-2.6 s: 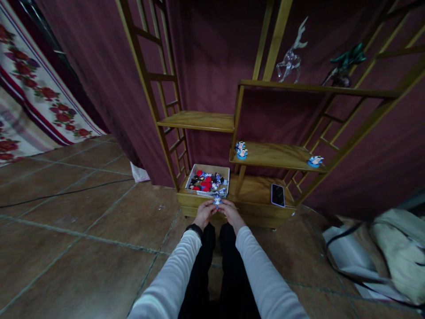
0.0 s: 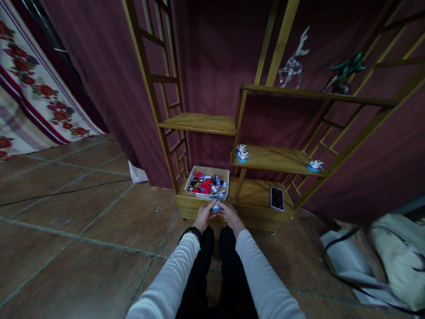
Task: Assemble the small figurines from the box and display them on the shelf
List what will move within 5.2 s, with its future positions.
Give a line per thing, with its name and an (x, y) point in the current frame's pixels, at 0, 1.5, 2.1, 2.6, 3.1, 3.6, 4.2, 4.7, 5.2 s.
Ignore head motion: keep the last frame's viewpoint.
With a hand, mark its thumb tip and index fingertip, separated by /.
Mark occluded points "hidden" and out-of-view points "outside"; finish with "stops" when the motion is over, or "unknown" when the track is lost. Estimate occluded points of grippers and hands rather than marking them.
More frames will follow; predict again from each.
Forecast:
small blue and white figurine: (216, 206) (216, 202) (217, 204) (218, 200) (222, 200) (227, 206) (230, 207) (225, 205) (222, 204)
left hand: (216, 202)/(216, 204) (218, 207)/(215, 200) (216, 203)/(216, 203) (216, 203)/(217, 205) (221, 204)/(221, 205) (229, 212)/(223, 201) (227, 210)/(223, 207) (222, 206)/(220, 203) (220, 204)/(218, 200)
right hand: (219, 202)/(216, 203) (221, 203)/(220, 198) (219, 206)/(218, 201) (222, 202)/(220, 201) (227, 203)/(224, 204) (229, 210)/(230, 202) (228, 211)/(229, 206) (224, 209)/(225, 204) (224, 206)/(224, 202)

